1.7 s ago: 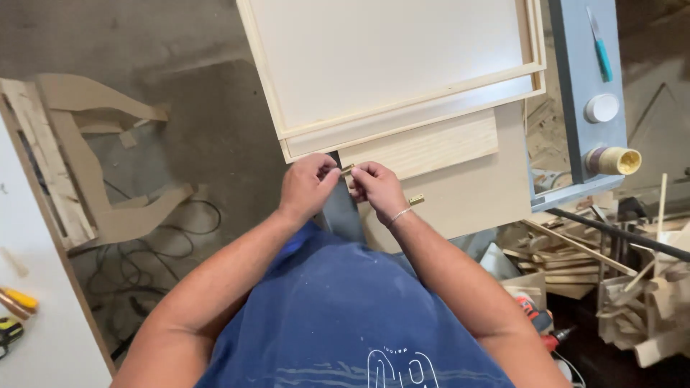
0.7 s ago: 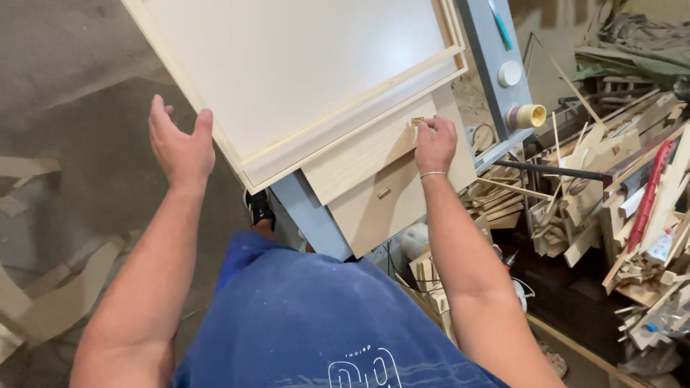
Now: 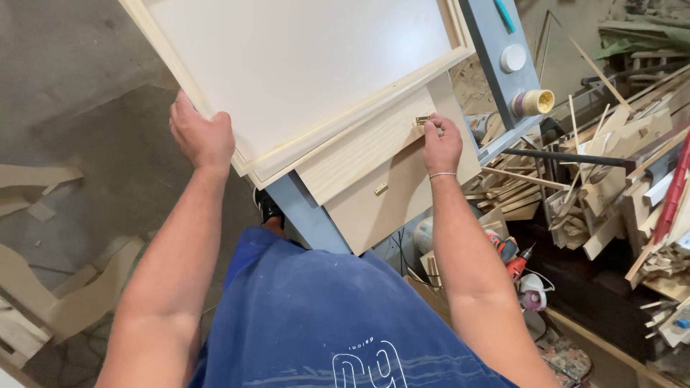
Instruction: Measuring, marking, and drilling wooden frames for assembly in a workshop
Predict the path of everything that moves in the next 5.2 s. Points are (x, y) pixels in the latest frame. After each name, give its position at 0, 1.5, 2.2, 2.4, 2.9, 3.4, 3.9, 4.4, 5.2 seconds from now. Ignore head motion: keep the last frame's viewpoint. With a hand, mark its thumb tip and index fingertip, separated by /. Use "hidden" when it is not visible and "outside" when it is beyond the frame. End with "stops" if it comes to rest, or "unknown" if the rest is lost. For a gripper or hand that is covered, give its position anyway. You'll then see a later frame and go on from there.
small brass hinge: (423, 120) (307, 157) (307, 157) (306, 158) (305, 156) (304, 155) (304, 156) (300, 161) (300, 161)
open light wooden frame: (302, 54) (328, 68) stops
left hand: (215, 121)/(185, 93) (303, 167)/(300, 166) (303, 162)/(298, 161) (304, 161)/(298, 159) (303, 161)/(298, 157) (301, 161)/(297, 157) (303, 163)/(298, 157) (301, 167)/(297, 156) (363, 194)/(357, 168)
right hand: (428, 123)/(428, 123) (311, 162)/(310, 166) (319, 167)/(315, 157) (320, 167)/(312, 160) (314, 170)/(306, 159) (313, 169)/(305, 158) (317, 170)/(309, 158) (359, 203)/(356, 202) (413, 299)/(411, 298)

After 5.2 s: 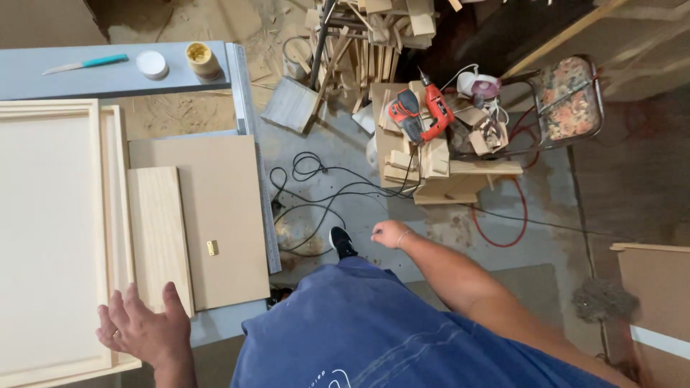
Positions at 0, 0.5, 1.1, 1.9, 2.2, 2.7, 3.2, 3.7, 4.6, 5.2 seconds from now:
red corded electric drill: (437, 106) (437, 106) (437, 106) (436, 107) (439, 102) (426, 113) (461, 82) (288, 225) (188, 279) (134, 290)
left hand: (167, 288)/(133, 288) (261, 249)/(233, 247) (290, 232)/(282, 228) (370, 223)/(363, 229) (371, 229)/(365, 237) (326, 297)/(323, 302) (213, 371)/(212, 374) (150, 333)/(137, 332) (119, 335)/(118, 341) (129, 325)/(123, 329)
right hand: (371, 238)/(374, 236) (419, 198)/(421, 204) (429, 203)/(426, 206) (432, 125)/(428, 132) (437, 115)/(439, 124) (436, 126)/(435, 136) (489, 149)/(459, 129) (324, 273)/(292, 238) (204, 308)/(201, 286) (143, 329)/(130, 303)

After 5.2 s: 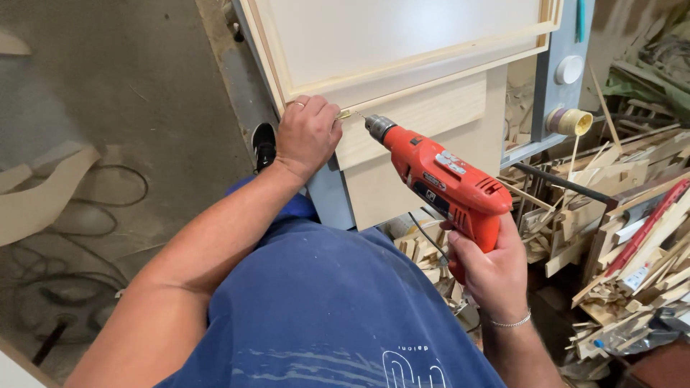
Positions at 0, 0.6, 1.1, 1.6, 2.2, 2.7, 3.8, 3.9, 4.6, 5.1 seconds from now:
red corded electric drill: (447, 181) (431, 165) (429, 162) (424, 151) (423, 146) (420, 147) (412, 146) (410, 146) (410, 142) (411, 150)
right hand: (449, 236)/(467, 211) (447, 216)/(466, 189) (444, 210)/(466, 178) (446, 204)/(461, 154) (445, 201)/(462, 150) (445, 200)/(458, 147) (440, 200)/(457, 140) (437, 199)/(453, 139) (435, 196)/(451, 139) (437, 207)/(450, 155)

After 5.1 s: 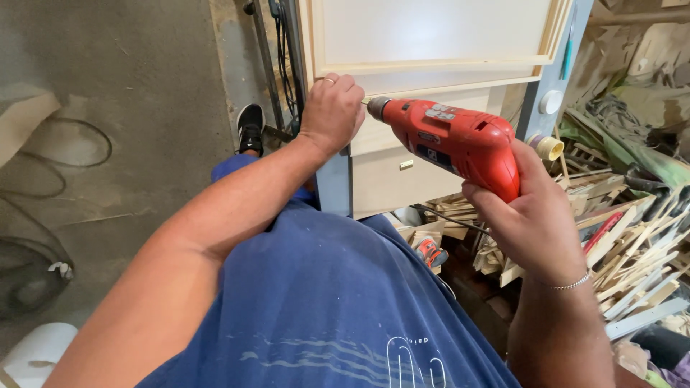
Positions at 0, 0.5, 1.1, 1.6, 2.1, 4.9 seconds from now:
red corded electric drill: (453, 137) (444, 134) (440, 134) (431, 132) (500, 194) (437, 281)
left hand: (359, 106)/(353, 104) (355, 104)/(352, 103) (357, 104)/(352, 102) (356, 107)/(353, 101) (360, 107)/(353, 104) (351, 242)/(371, 212)
right hand: (473, 191)/(487, 147) (465, 187)/(477, 140) (460, 186)/(482, 137) (452, 185)/(471, 136) (507, 252)/(526, 221) (420, 285)/(413, 284)

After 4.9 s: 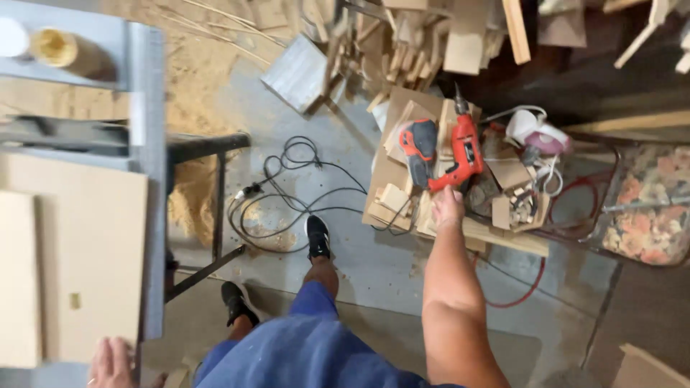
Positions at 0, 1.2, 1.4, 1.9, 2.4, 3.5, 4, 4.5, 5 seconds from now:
left hand: (168, 371)/(126, 347) outside outside outside outside outside outside outside outside
right hand: (449, 185)/(446, 191) (121, 347)/(136, 341) (117, 342)/(126, 333) outside outside outside outside outside outside

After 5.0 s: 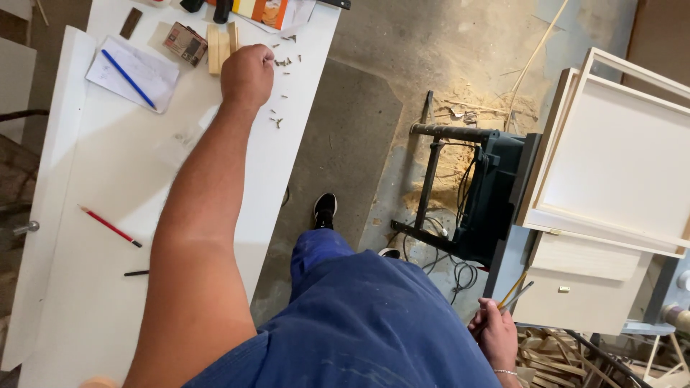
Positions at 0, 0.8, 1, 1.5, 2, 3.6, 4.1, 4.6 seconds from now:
yellow-handled screwdriver: (501, 302) (498, 299) (496, 297) (496, 304) (496, 312) (529, 327) (596, 304) (632, 303)
brown-handled screwdriver: (501, 308) (499, 305) (499, 303) (499, 309) (499, 316) (544, 334) (616, 316) (653, 337)
few small screws: (274, 63) (271, 55) (271, 53) (275, 42) (278, 36) hidden hidden hidden
left hand: (265, 61)/(271, 60) (253, 69)/(263, 69) (259, 70)/(265, 72) (272, 44)/(270, 39) (269, 32)/(271, 26) (303, 82)/(307, 85) (443, 245)/(442, 238) (545, 293)/(541, 288)
right hand: (491, 301)/(481, 302) (487, 298)/(478, 298) (485, 297)/(476, 297) (485, 303)/(477, 303) (485, 310)/(477, 310) (510, 330)/(504, 331) (589, 306)/(591, 302) (595, 301)/(606, 293)

